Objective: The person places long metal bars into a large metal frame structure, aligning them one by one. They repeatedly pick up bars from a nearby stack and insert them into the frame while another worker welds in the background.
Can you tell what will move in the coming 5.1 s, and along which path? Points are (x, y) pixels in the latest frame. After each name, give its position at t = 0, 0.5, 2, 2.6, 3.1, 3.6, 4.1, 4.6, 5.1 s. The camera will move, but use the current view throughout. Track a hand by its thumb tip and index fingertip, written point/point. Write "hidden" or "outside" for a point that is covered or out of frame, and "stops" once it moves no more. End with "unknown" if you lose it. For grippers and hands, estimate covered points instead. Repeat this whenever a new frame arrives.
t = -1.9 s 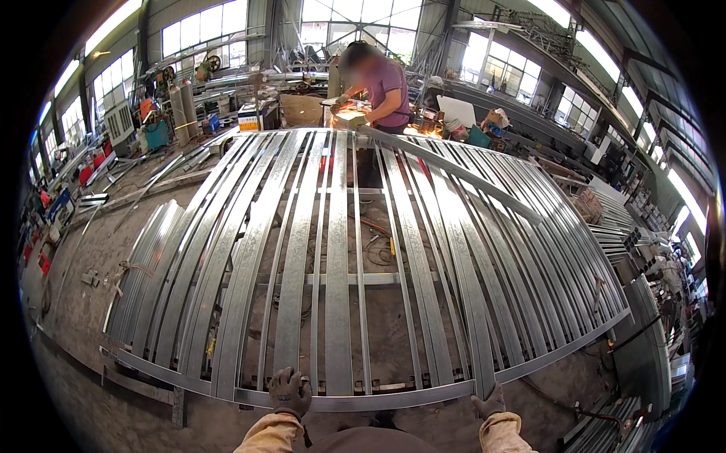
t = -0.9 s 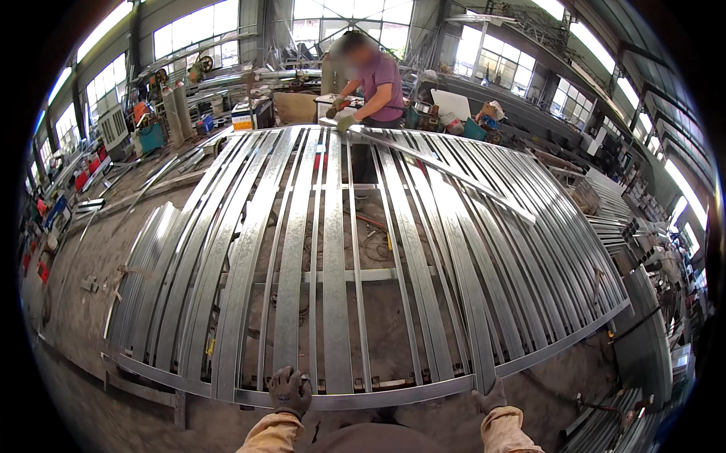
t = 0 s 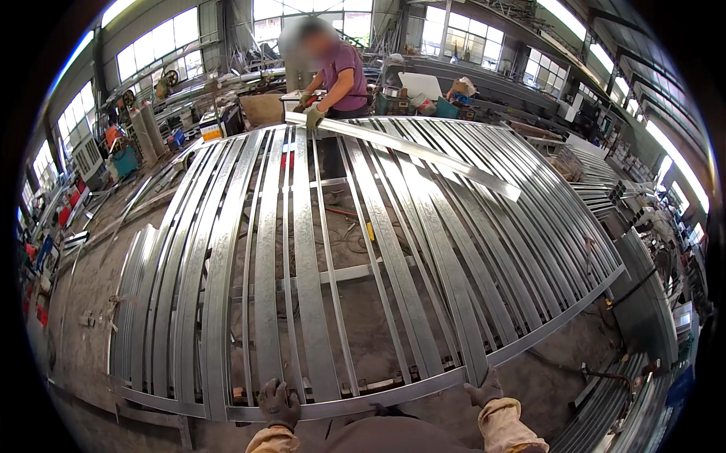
long galvanized metal bar: (411, 148) (411, 148) (425, 161) (398, 171) (366, 199) (351, 209) (355, 276) (356, 287) (353, 280)
long galvanized metal bar: (430, 236) (430, 236) (430, 236) (430, 236) (430, 236) (430, 236) (430, 236) (430, 236) (448, 265)
left hand: (293, 396)/(284, 385) (290, 397)/(284, 385) (304, 403)/(288, 391) (371, 288)/(366, 286) (385, 271)/(383, 278) (372, 281)/(369, 288) (363, 293)/(358, 290) (349, 343)/(353, 325) (333, 372)/(337, 355)
right hand: (467, 387)/(492, 365) (466, 387)/(491, 365) (467, 223)/(474, 204) (435, 283)/(435, 277) (408, 341)/(423, 335) (389, 351)/(405, 343) (380, 356)/(390, 345) (375, 358)/(386, 344) (471, 386)/(498, 369)

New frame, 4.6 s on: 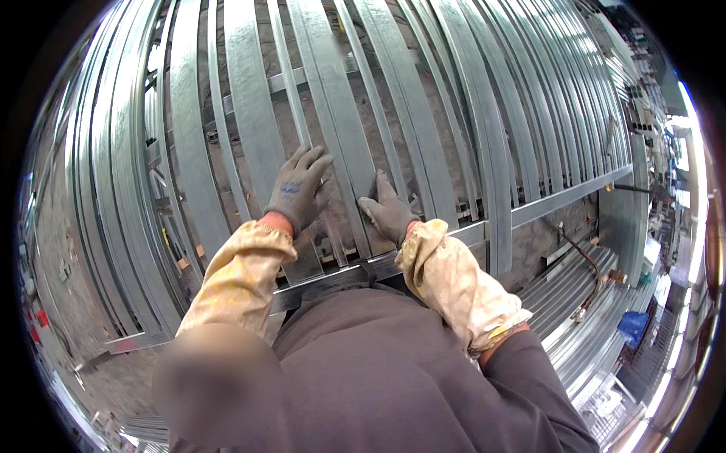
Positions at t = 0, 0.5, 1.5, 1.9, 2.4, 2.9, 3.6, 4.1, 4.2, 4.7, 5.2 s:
long galvanized metal bar: (474, 91) (479, 71) (390, 59) (388, 54) outside stops
stacked long galvanized metal bars: (123, 147) (123, 147) (123, 147) (128, 200) (132, 210) (130, 185) (117, 186) (110, 135) (116, 139) (166, 180) (258, 198)
left hand: (326, 184)/(329, 156) (309, 234)/(311, 208) (341, 264)/(338, 239) (200, 324)/(157, 319) (198, 320)/(152, 310) (191, 314)/(163, 297) (158, 343)/(159, 334) (194, 362)/(174, 355) (198, 376)/(181, 367) (217, 383)/(199, 365) (218, 365)/(193, 333)
right hand: (364, 199)/(377, 174) (485, 246)/(516, 231) (413, 261)/(424, 252) (419, 263)/(430, 241) (401, 252)/(412, 219) (174, 271)/(184, 244) (106, 155)/(114, 166) (124, 181)/(140, 174) (134, 195)/(142, 191) (165, 212)/(169, 215) (293, 164)/(287, 163)

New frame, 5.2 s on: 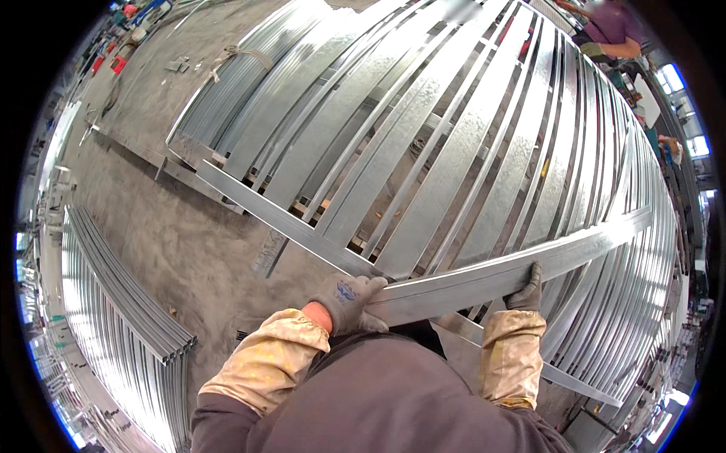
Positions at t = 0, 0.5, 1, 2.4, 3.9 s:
stacked long galvanized metal bars: (528, 266) (548, 261) (559, 259) (559, 259) (554, 255)
left hand: (383, 327)/(380, 281) (368, 294)/(362, 272) (369, 244)/(337, 203) (348, 249)/(313, 224) (360, 298)/(348, 272)
right hand: (536, 263)/(525, 255) (513, 214)/(529, 203) (414, 127)/(411, 128) (415, 112)/(412, 121) (494, 178)/(495, 171)

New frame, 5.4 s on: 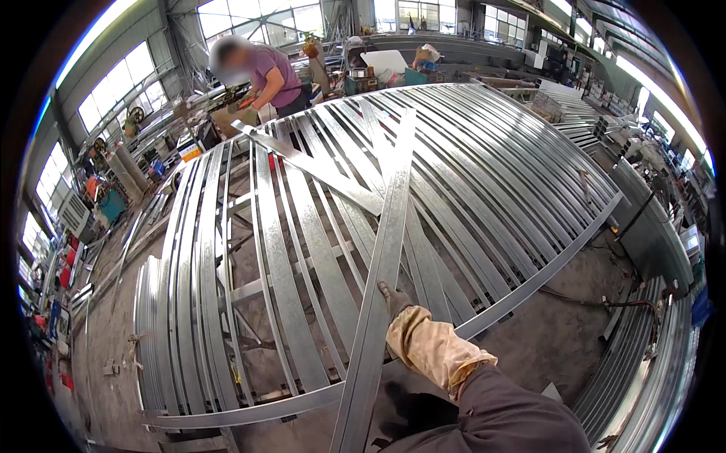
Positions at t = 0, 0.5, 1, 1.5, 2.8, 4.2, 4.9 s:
stacked long galvanized metal bars: (386, 260) (372, 228) (373, 231) (373, 237) (376, 249) (388, 376) hidden
left hand: outside (408, 416)/(392, 428) (427, 365)/(412, 380) (428, 371)/(410, 379) (428, 416)/(411, 415) outside unknown
right hand: (385, 286)/(380, 284) (364, 240)/(369, 248) (364, 223)/(373, 232) (374, 226)/(380, 217) (381, 237)/(368, 249) outside/(311, 443) unknown

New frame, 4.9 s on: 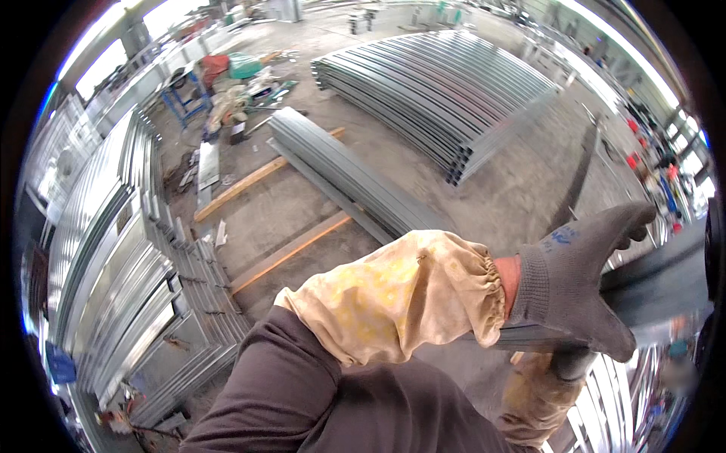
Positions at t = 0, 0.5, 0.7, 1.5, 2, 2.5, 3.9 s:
stacked long galvanized metal bars: (658, 289) (378, 115) (342, 126) (326, 185) (328, 190) (336, 201) (341, 215)
left hand: (606, 361)/(635, 206) (392, 171)/(393, 162) (368, 181)/(371, 173) (338, 204)/(344, 208) (322, 183)/(328, 188) (322, 194)/(328, 198) (342, 210)/(336, 209)
right hand: (564, 345)/(585, 307) (412, 257)/(421, 241) (406, 257)/(415, 241) (438, 248)/(449, 245) (406, 247)/(418, 248) (391, 241)/(403, 239) (417, 262)/(424, 266)

